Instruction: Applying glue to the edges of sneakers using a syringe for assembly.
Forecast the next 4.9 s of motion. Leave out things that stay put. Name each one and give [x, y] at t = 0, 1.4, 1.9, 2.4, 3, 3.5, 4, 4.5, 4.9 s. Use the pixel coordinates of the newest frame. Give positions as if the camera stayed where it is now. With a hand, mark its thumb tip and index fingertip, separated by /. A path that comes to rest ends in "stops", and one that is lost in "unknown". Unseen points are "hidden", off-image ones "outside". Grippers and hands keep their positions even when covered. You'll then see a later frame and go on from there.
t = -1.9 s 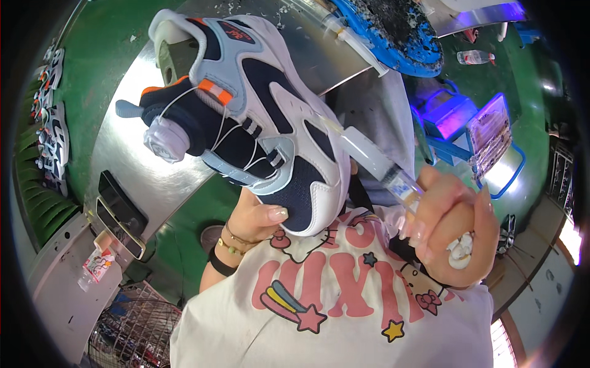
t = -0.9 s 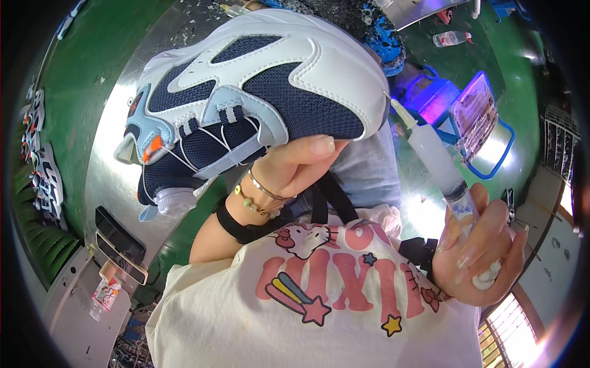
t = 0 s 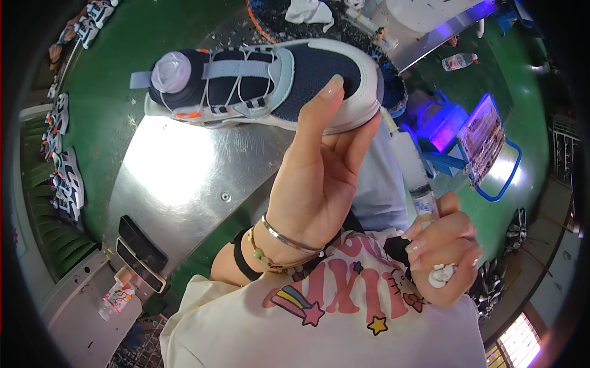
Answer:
glue syringe with padded plunger: [414, 170] [389, 51] [430, 86] [409, 88] [434, 96] [392, 112] [333, 106] [296, 111] [298, 125]
navy and white sneaker: [263, 87] [72, 163] stops
navy and white sneaker: hidden outside outside [212, 170] [229, 155] [211, 151] [195, 126] [200, 126] [196, 131]
left hand: [324, 86]/[351, 90] outside [188, 9]/[191, 2] [178, 259]/[166, 243] [176, 103]/[146, 47] [239, 122]/[201, 14] [134, 78]/[141, 19] [91, 68]/[131, 25] [82, 76]/[123, 36]
right hand: [470, 251]/[419, 266] [468, 94]/[409, 85] [483, 123]/[428, 146] [447, 101]/[406, 130] [540, 167]/[455, 198] [571, 178]/[478, 256] [486, 121]/[431, 205] [416, 112]/[383, 181] [405, 118]/[373, 188]

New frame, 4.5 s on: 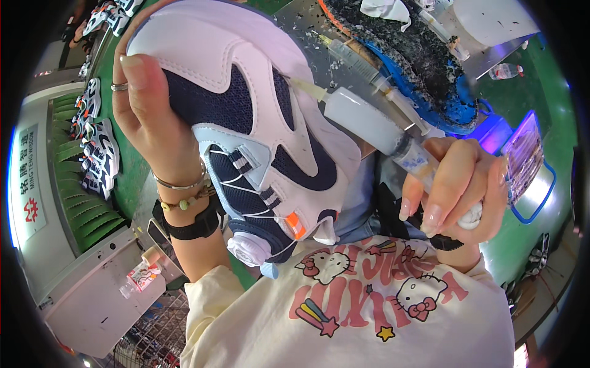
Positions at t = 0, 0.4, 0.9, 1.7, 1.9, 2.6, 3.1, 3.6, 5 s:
glue syringe with padded plunger: [378, 132] [374, 144] [379, 175] [389, 190] [392, 189] [390, 170] [382, 157] [399, 162] [438, 214]
navy and white sneaker: [263, 133] [253, 135] [249, 139] [250, 137] [257, 135] [260, 123] [248, 141] [292, 176] [333, 177]
left hand: [115, 62]/[170, 8] [106, 69]/[160, 20] [138, 75]/[172, 47] [153, 81]/[191, 65] [156, 78]/[197, 65] [163, 64]/[199, 66] [179, 193]/[189, 182] [269, 249]/[280, 218] [354, 251]/[361, 194]
right hand: [502, 163]/[454, 222] [486, 161]/[440, 224] [486, 184]/[439, 245] [473, 204]/[435, 253] [472, 209]/[434, 252] [469, 194]/[428, 238] [462, 175]/[420, 223] [470, 186]/[442, 168] [522, 217]/[484, 272]

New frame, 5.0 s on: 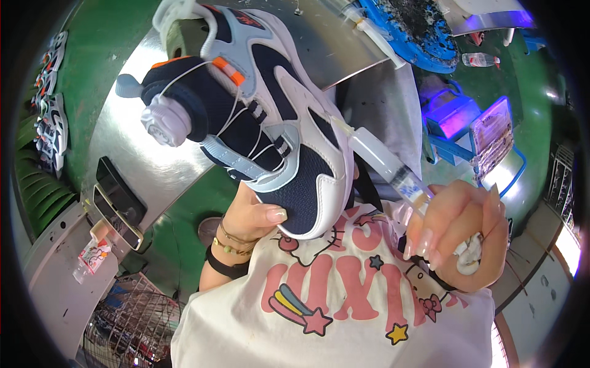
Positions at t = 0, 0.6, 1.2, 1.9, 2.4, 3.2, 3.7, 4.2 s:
glue syringe with padded plunger: [387, 166] [444, 176] [473, 148] [455, 131] [513, 115] [448, 43] [459, 46] [474, 55]
navy and white sneaker: [258, 124] [278, 97] [306, 61] outside [170, 5] hidden hidden [62, 109]
left hand: [280, 212]/[296, 147] [335, 176]/[347, 137] [402, 99]/[396, 41] [385, 3]/[397, 20] outside unknown
right hand: [507, 179]/[455, 248] [526, 226]/[478, 274] [544, 234]/[478, 264] [505, 255]/[444, 238] [534, 231]/[482, 213] [494, 74]/[482, 98] [503, 80]/[487, 107] [512, 84]/[477, 113]

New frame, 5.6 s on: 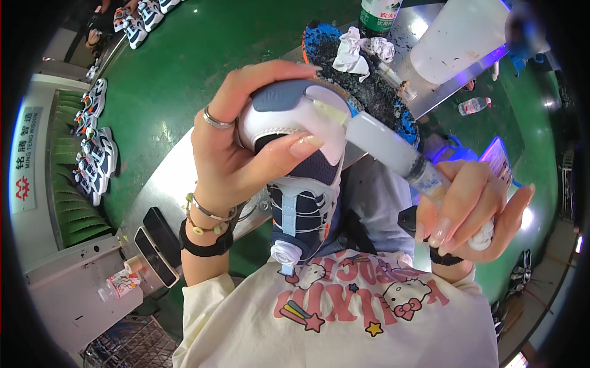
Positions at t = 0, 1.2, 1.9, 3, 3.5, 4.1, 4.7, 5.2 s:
glue syringe with padded plunger: [395, 152] [336, 155] [340, 182] [360, 193] [359, 167] [355, 167] [368, 170] [379, 192]
navy and white sneaker: [300, 170] [261, 143] [257, 152] [259, 155] [262, 144] [268, 179] [304, 185] [314, 183]
left hand: [319, 144]/[288, 68] [176, 76]/[201, 52] [176, 73]/[205, 53] [213, 94]/[210, 89] [197, 108]/[216, 105] [206, 228]/[220, 218] [295, 252]/[300, 219] [324, 249]/[332, 206]
right hand: [531, 191]/[457, 247] [416, 156]/[393, 203] [415, 175]/[388, 228] [425, 195]/[401, 239] [393, 206]/[413, 161] [415, 183]/[394, 181] [426, 175]/[399, 205] [431, 219]/[432, 179]

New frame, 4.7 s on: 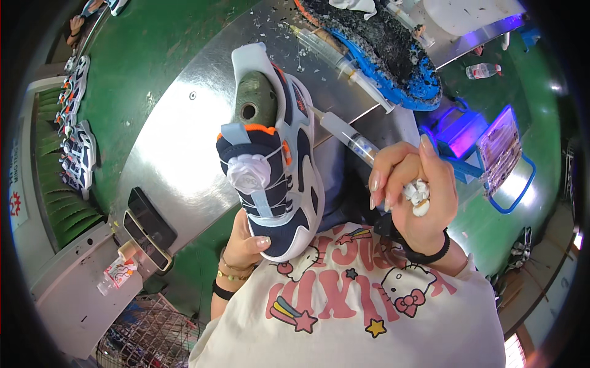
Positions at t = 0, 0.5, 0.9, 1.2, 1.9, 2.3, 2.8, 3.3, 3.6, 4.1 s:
glue syringe with padded plunger: [350, 138] [365, 171] [391, 195] [409, 202] [456, 190] [460, 166] [439, 145] [469, 84] [413, 63] [424, 80]
navy and white sneaker: [272, 156] [284, 154] [287, 153] [292, 147] [314, 121] [316, 106] [292, 52] [154, 61] [87, 130] hidden
left hand: [267, 238]/[278, 194] [300, 236]/[315, 178] [317, 234]/[326, 182] [331, 225]/[344, 180] [375, 164]/[385, 106] [396, 131]/[394, 68] [350, 53]/[380, 59] [156, 64]/[190, 40] [87, 135]/[92, 131] outside
right hand: [436, 148]/[395, 190] [439, 217]/[446, 161] [467, 231]/[461, 192] [490, 230]/[470, 237] [522, 243]/[474, 270] [529, 239]/[464, 271] [501, 246]/[438, 250] [522, 185]/[467, 184] [493, 92]/[451, 130] [488, 85]/[462, 126]

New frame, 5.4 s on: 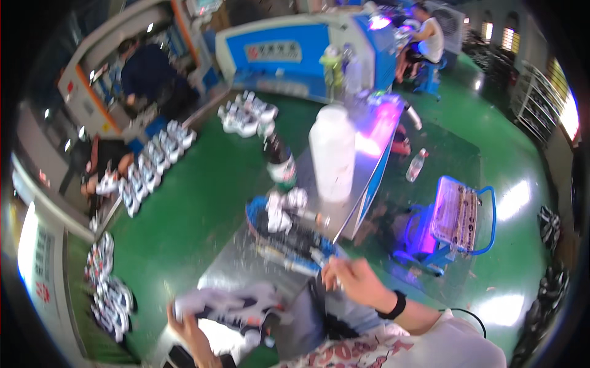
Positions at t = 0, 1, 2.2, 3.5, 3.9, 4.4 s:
glue syringe with padded plunger: [323, 260] [293, 255] [284, 277] [303, 281] [290, 267] [289, 270]
navy and white sneaker: [230, 311] [235, 268] [236, 272] [242, 272] [239, 270] [245, 292]
left hand: [183, 309]/[175, 296] [237, 258]/[228, 229] [189, 233]/[185, 222] [195, 228]/[192, 227] [192, 256]/[191, 257] [202, 321]/[201, 316]
right hand: [336, 262]/[334, 283] [336, 246]/[327, 275] [322, 255]/[319, 293] [336, 272]/[333, 301] [325, 266]/[304, 277] [324, 267]/[303, 266]

